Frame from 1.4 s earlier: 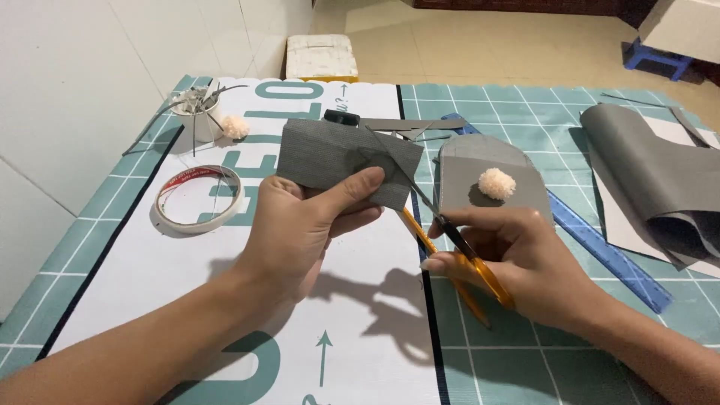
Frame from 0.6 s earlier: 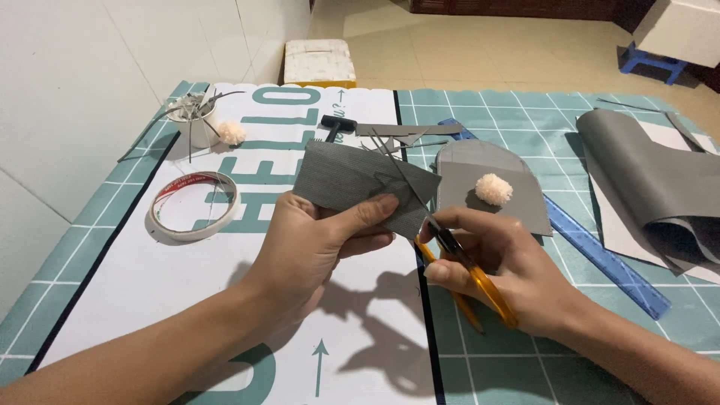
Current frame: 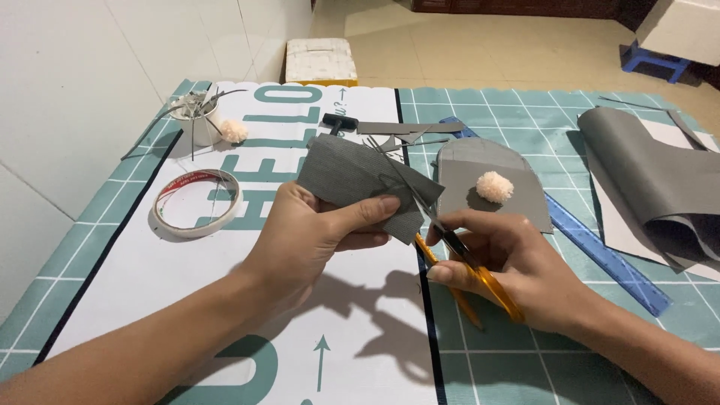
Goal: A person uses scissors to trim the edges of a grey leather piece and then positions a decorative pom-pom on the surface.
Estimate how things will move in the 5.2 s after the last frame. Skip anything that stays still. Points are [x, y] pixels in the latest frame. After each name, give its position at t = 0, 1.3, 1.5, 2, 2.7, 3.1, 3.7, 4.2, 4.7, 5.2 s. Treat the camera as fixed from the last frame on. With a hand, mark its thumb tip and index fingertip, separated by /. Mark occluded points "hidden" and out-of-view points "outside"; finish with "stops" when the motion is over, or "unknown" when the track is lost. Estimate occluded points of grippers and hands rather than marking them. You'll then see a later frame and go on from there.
grey rectangular leather piece: [367, 185] [361, 185] [362, 186] [369, 198] [370, 189] [385, 162] [397, 169] [403, 174] [417, 176] [417, 188]
left hand: [394, 204]/[394, 191] [388, 206]/[391, 200] [389, 209]/[389, 205] [400, 224]/[402, 222] [394, 217]/[400, 209] [376, 185]/[387, 193] [388, 196]/[400, 202] [389, 208]/[396, 206] [381, 209]/[364, 182] [365, 192]/[323, 163]
right hand: [432, 272]/[424, 250] [433, 284]/[424, 261] [434, 286]/[426, 261] [429, 287]/[416, 267] [427, 284]/[417, 268] [433, 277]/[421, 258] [433, 276]/[419, 256] [435, 289]/[423, 266] [439, 281]/[433, 268] [443, 287]/[423, 268]

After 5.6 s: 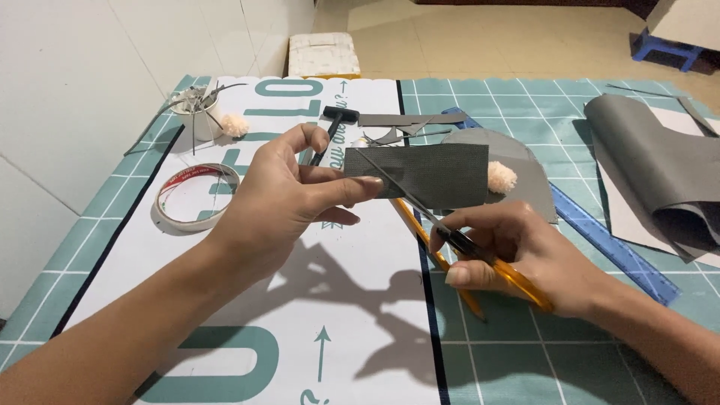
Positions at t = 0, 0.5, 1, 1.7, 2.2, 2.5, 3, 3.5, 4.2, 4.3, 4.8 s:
grey rectangular leather piece: [420, 173] [421, 176] [423, 182] [424, 181] [421, 181] [415, 172] [402, 157] stops
left hand: [365, 182]/[321, 157] [369, 182]/[321, 159] [367, 184]/[319, 159] [373, 179]/[305, 174] [371, 180]/[306, 178] [373, 180]/[332, 162] [391, 186]/[392, 202] [390, 190]/[383, 177] [391, 191]/[382, 179] [391, 192]/[384, 181] [388, 189]/[381, 177]
right hand: [445, 272]/[428, 261] [442, 277]/[428, 263] [442, 280]/[437, 264] [445, 282]/[432, 262] [443, 282]/[434, 264] [452, 273]/[432, 261] [459, 262]/[430, 254] [450, 270]/[421, 260] [436, 268]/[418, 249] [435, 270]/[421, 251] [439, 273]/[426, 250]

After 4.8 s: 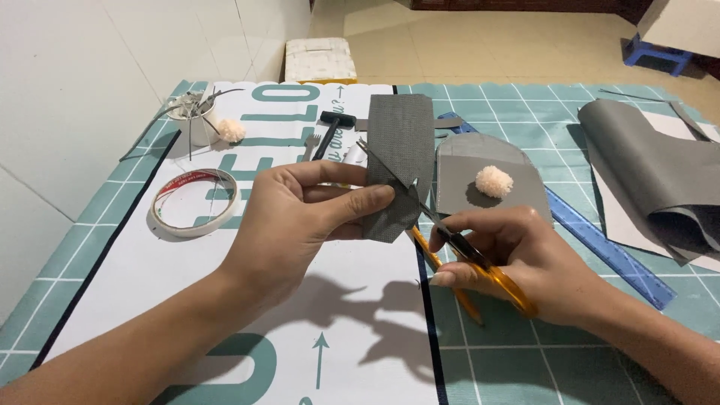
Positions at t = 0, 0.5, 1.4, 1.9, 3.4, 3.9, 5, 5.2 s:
grey rectangular leather piece: [399, 163] [417, 163] [418, 167] [431, 162] [411, 189] stops
left hand: [385, 194]/[378, 182] [372, 185]/[376, 164] [369, 184]/[359, 152] [398, 206]/[388, 162] [381, 184]/[386, 176] [379, 188]/[384, 176] [375, 188]/[331, 156] [373, 187]/[330, 156]
right hand: [437, 277]/[424, 254] [440, 271]/[426, 258] [437, 277]/[424, 262] [442, 260]/[431, 252] [439, 274]/[433, 265] [440, 281]/[435, 270] stops

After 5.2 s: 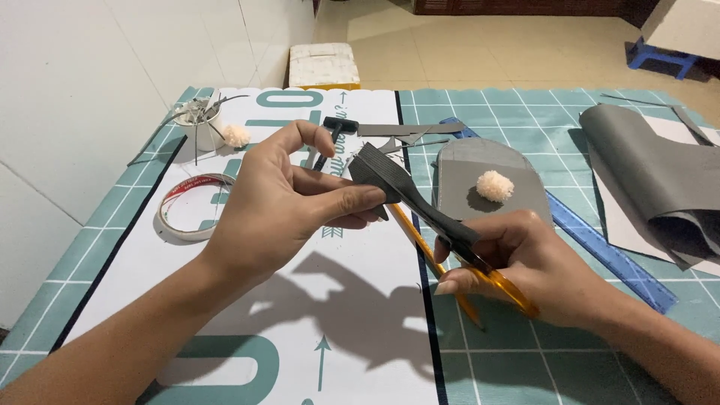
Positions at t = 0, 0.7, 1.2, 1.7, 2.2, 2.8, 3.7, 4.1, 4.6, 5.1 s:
grey rectangular leather piece: [409, 196] [414, 193] [409, 200] [411, 202] [413, 202] [410, 207] [402, 207] [402, 204] [405, 210] [403, 214]
left hand: [375, 192]/[333, 162] [370, 186]/[325, 169] [384, 207]/[329, 179] [387, 206]/[329, 182] [383, 204]/[323, 178] [381, 212]/[325, 175] [386, 203]/[353, 178] [386, 193]/[394, 195] [392, 210]/[397, 207] [388, 217]/[391, 213]
right hand: [439, 288]/[440, 275] [444, 278]/[442, 270] [440, 285]/[441, 159] [437, 286]/[439, 221] [436, 285]/[457, 232] [440, 293]/[463, 235] [440, 282]/[463, 233] [439, 279]/[432, 231] [435, 288]/[419, 266] [436, 294]/[413, 267]

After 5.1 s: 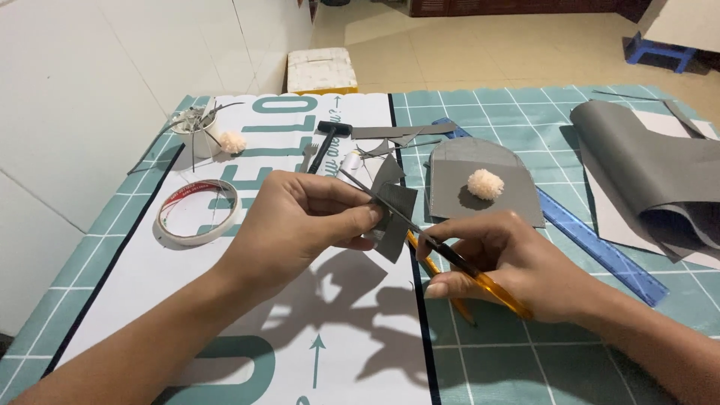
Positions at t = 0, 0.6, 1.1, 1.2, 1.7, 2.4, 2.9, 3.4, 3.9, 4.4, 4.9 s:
grey rectangular leather piece: [393, 213] [390, 202] [394, 202] [395, 205] [394, 209] [395, 211] [394, 216] [388, 223] [389, 221] [390, 238] [390, 238]
small grey leather cutout: hidden hidden hidden hidden hidden hidden hidden hidden [360, 199] [375, 206] [377, 211]
left hand: [378, 216]/[381, 212] [376, 199]/[384, 203] [383, 212]/[388, 214] [383, 214]/[388, 215] [378, 216]/[382, 218] [377, 212]/[382, 218] [377, 215]/[384, 225] [371, 220]/[381, 221] [364, 216]/[358, 227] [381, 218]/[382, 233] [384, 225]/[386, 240]
right hand: [425, 290]/[405, 265] [421, 274]/[400, 252] [422, 281]/[401, 261] [421, 286]/[399, 261] [422, 288]/[403, 263] [421, 284]/[399, 260] [420, 291]/[399, 266] [421, 294]/[401, 270] [423, 282]/[399, 258] [422, 277]/[402, 258] [421, 283]/[404, 256]

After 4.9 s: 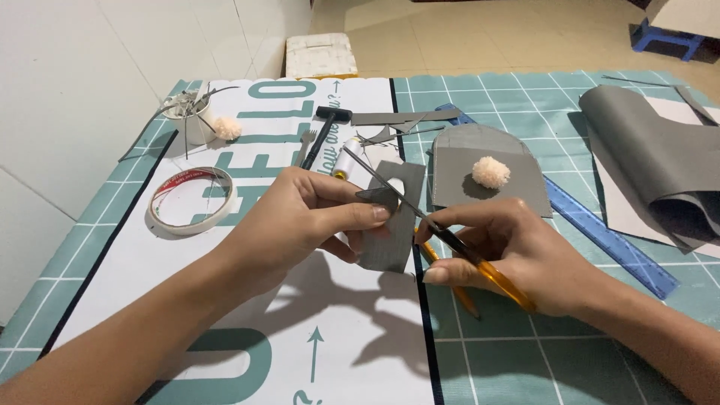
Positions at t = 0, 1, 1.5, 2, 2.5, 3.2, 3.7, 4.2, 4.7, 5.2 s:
orange-handled scissors: [441, 233] [438, 225] [441, 230] [439, 228] [443, 215] [438, 228] [436, 226] [435, 225] [434, 229] [434, 232]
small grey leather cutout: [378, 199] [385, 189] [384, 189] [382, 190] [369, 182] [375, 188] [375, 186] [376, 185] [375, 191] [377, 193]
left hand: [386, 214]/[388, 230] [386, 199]/[401, 211] [381, 198]/[400, 210] [381, 198]/[400, 205] [371, 187]/[386, 196] [380, 191]/[393, 201] [376, 190]/[392, 203] [378, 190]/[395, 199] [373, 196]/[383, 216] [377, 197]/[388, 210]
right hand: [424, 275]/[405, 246] [420, 255]/[413, 244] [420, 261]/[410, 248] [418, 261]/[404, 244] [421, 237]/[402, 227] [416, 257]/[399, 238] [415, 260]/[401, 236] [413, 259]/[404, 242] [416, 265]/[404, 245] [414, 270]/[406, 250]

